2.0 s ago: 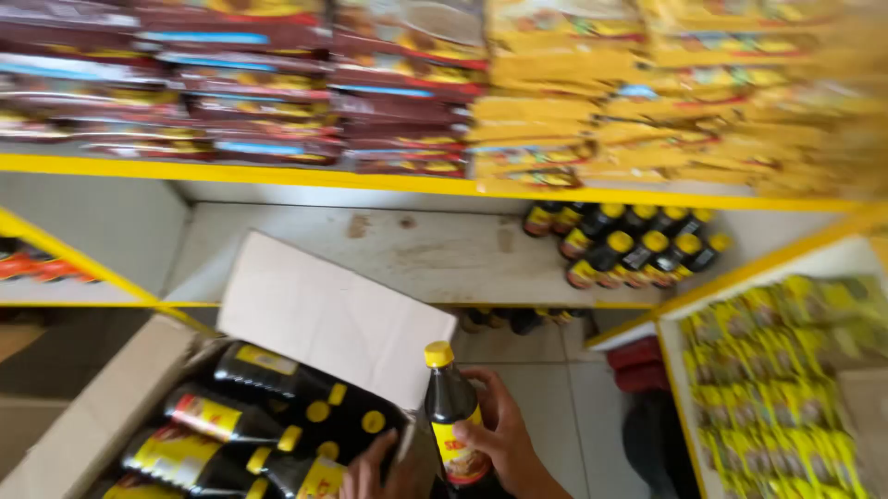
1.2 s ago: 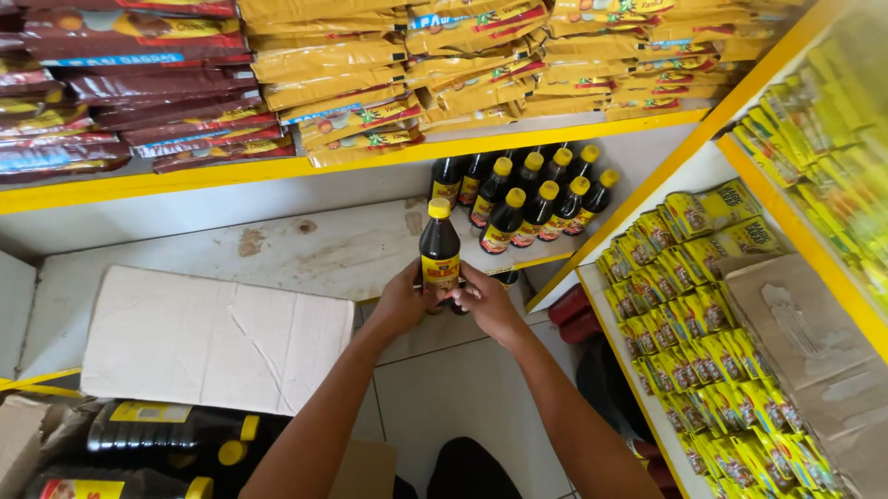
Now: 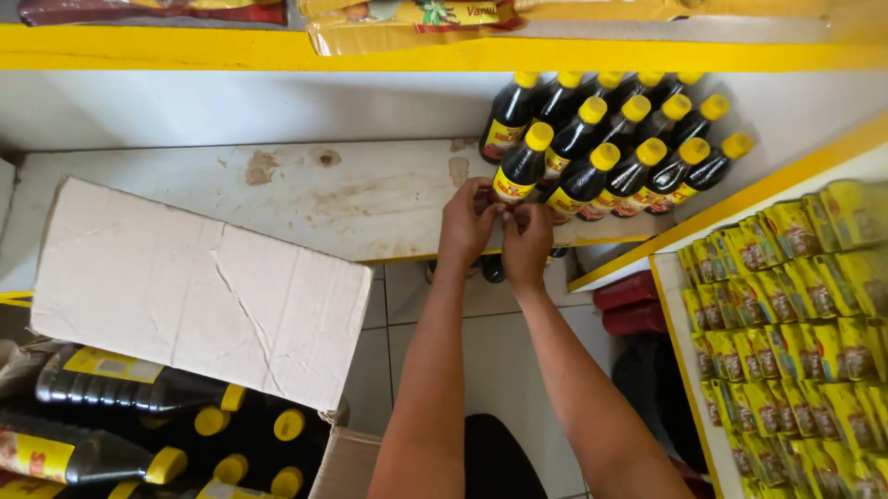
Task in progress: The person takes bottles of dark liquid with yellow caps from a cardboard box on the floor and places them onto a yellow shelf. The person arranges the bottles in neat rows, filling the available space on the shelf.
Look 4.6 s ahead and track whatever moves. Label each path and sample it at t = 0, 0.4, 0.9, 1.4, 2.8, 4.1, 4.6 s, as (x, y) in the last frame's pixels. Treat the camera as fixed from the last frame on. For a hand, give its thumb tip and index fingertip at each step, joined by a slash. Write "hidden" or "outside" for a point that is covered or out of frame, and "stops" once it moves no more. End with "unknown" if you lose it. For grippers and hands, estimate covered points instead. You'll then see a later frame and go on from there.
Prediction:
dark bottle with yellow cap: (522, 166) (527, 161) (533, 152) (527, 147) (517, 148) stops
open cardboard box of yellow-capped bottles: (166, 423) (166, 423) (166, 423) (166, 423) (166, 423) (166, 423) outside
left hand: (502, 205)/(492, 185) (500, 201)/(496, 183) (502, 206)/(503, 177) (491, 212)/(503, 178) outside outside/(119, 489) outside
right hand: (506, 212)/(515, 212) (507, 204)/(513, 207) (512, 206)/(518, 192) (510, 207)/(526, 184) outside outside/(145, 473) outside/(360, 497)

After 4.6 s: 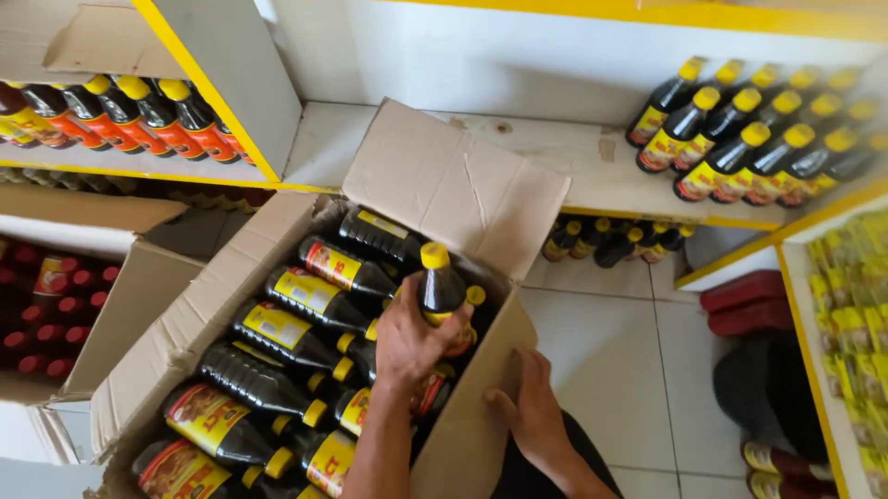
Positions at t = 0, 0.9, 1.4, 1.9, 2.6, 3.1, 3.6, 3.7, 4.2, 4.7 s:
dark bottle with yellow cap: (441, 294) (436, 300) (485, 321) (613, 231) (650, 184) (659, 175) stops
open cardboard box of yellow-capped bottles: (312, 367) (325, 313) (380, 254) (380, 254) (380, 254) (380, 254) (380, 254) (380, 254) (380, 254) (289, 364)
left hand: (468, 309)/(426, 276) (466, 314)/(430, 283) (516, 334)/(487, 277) (640, 264)/(618, 215) (652, 209)/(645, 172) (647, 198)/(643, 186) (660, 196)/(651, 191) (659, 197)/(650, 192) (654, 217)/(648, 197) (346, 175)/(323, 169)
right hand: (491, 392)/(524, 350) (475, 358)/(504, 298) (511, 356)/(500, 314) (623, 269)/(635, 228) (653, 211)/(683, 187) (658, 207)/(665, 204) (655, 212)/(665, 201) (655, 213)/(666, 201) (617, 239)/(621, 229) (458, 275)/(470, 225)

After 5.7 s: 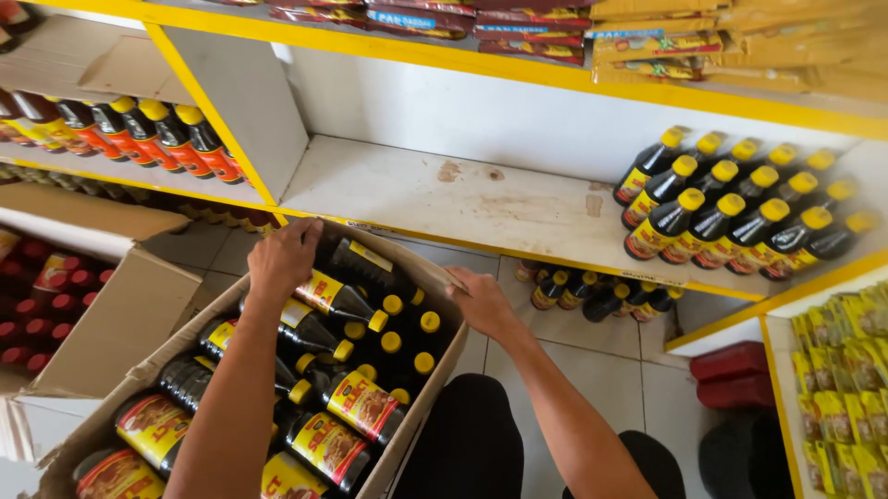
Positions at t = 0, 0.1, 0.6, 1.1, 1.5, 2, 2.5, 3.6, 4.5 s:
dark bottle with yellow cap: (337, 297) (337, 297) (314, 291) (378, 302) (386, 273) (389, 275) (535, 235) (624, 196) (628, 164)
open cardboard box of yellow-capped bottles: (271, 381) (269, 385) (258, 396) (262, 404) stops
left hand: (319, 225)/(312, 220) (323, 230)/(312, 217) (349, 327)/(359, 292) (388, 289)/(358, 265) (389, 344)/(388, 286) (392, 340)/(391, 300) (521, 290)/(525, 231) (605, 228)/(594, 210) (610, 200)/(603, 190)
right hand: (447, 287)/(443, 269) (447, 287)/(443, 268) (447, 291)/(448, 269) (387, 354)/(388, 295) (419, 313)/(405, 291) (406, 316)/(404, 294) (547, 282)/(559, 248) (612, 256)/(616, 227) (610, 224)/(616, 200)

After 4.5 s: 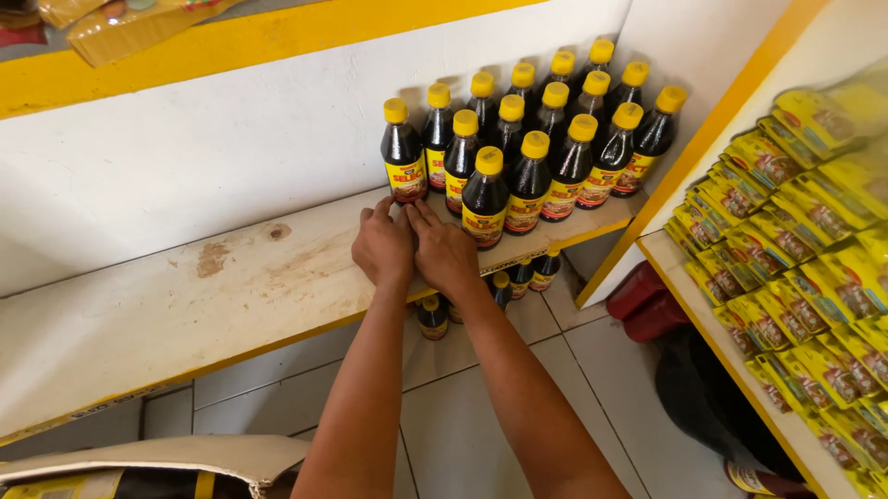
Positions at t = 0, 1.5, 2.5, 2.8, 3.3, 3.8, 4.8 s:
dark bottle with yellow cap: outside outside outside outside outside (199, 371) (393, 226)
left hand: (405, 207)/(392, 197) outside outside outside outside (227, 447)/(218, 396) (399, 271)/(372, 223)
right hand: (419, 237)/(411, 203) outside outside outside outside (268, 422)/(271, 380) (403, 316)/(402, 273)

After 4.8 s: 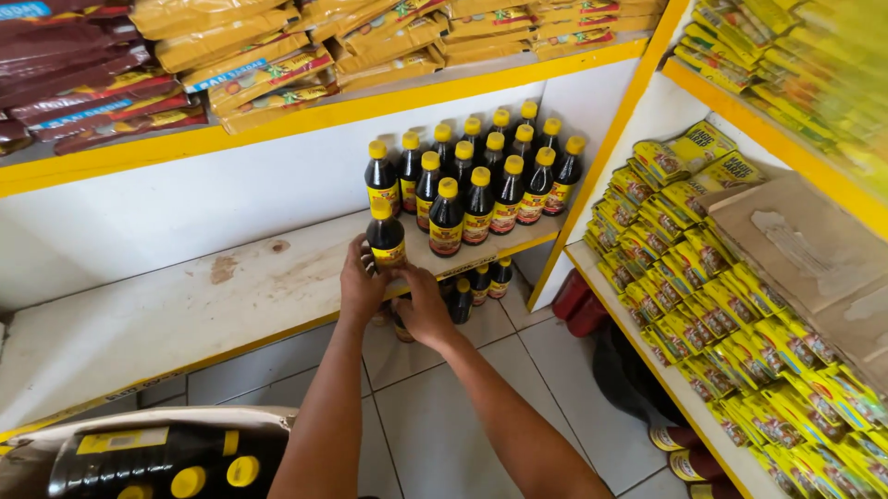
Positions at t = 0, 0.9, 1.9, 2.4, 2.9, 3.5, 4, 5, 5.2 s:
dark bottle with yellow cap: (386, 238) (399, 212) (406, 204) stops
left hand: (391, 272)/(370, 236) (393, 244)/(386, 240) (401, 250)/(395, 231) (398, 268)/(392, 253) (374, 319)/(384, 314) outside outside outside outside
right hand: (396, 303)/(395, 271) (397, 284)/(411, 244) (405, 262)/(416, 235) (408, 278)/(412, 259) (381, 312)/(382, 289) outside outside outside outside

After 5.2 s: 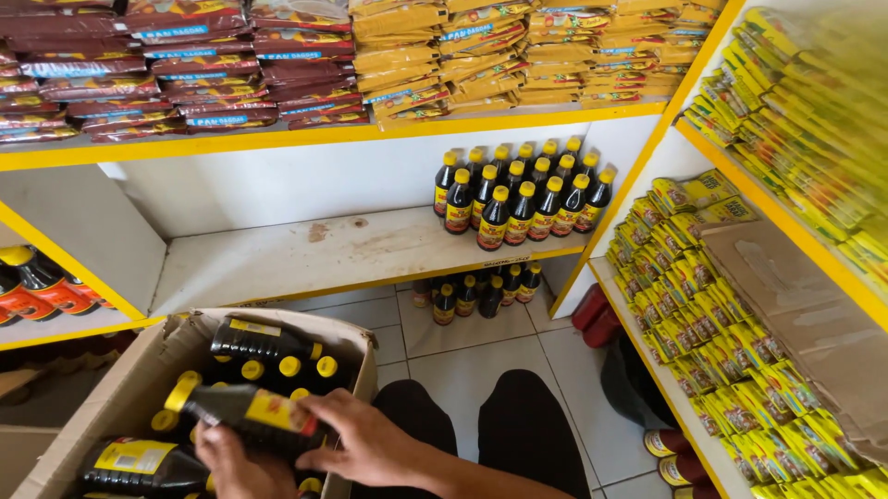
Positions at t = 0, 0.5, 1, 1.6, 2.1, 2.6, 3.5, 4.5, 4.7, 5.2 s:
dark bottle with yellow cap: (253, 416) (372, 323) (407, 308) (451, 273) (454, 253) (453, 237) (465, 218) stops
left hand: (208, 434)/(212, 405) (393, 369)/(372, 337) (409, 322)/(401, 306) (452, 307)/(440, 280) (455, 273)/(446, 246) (455, 261)/(446, 238) (457, 247)/(446, 238) (463, 247)/(448, 235) (456, 255)/(444, 235) (452, 286)/(450, 287)
right hand: (301, 468)/(301, 402) (407, 358)/(398, 331) (441, 351)/(441, 322) (460, 311)/(462, 282) (461, 284)/(470, 247) (457, 284)/(461, 258) (457, 275)/(470, 245) (456, 278)/(472, 246) (457, 276)/(472, 250) (450, 295)/(446, 312)

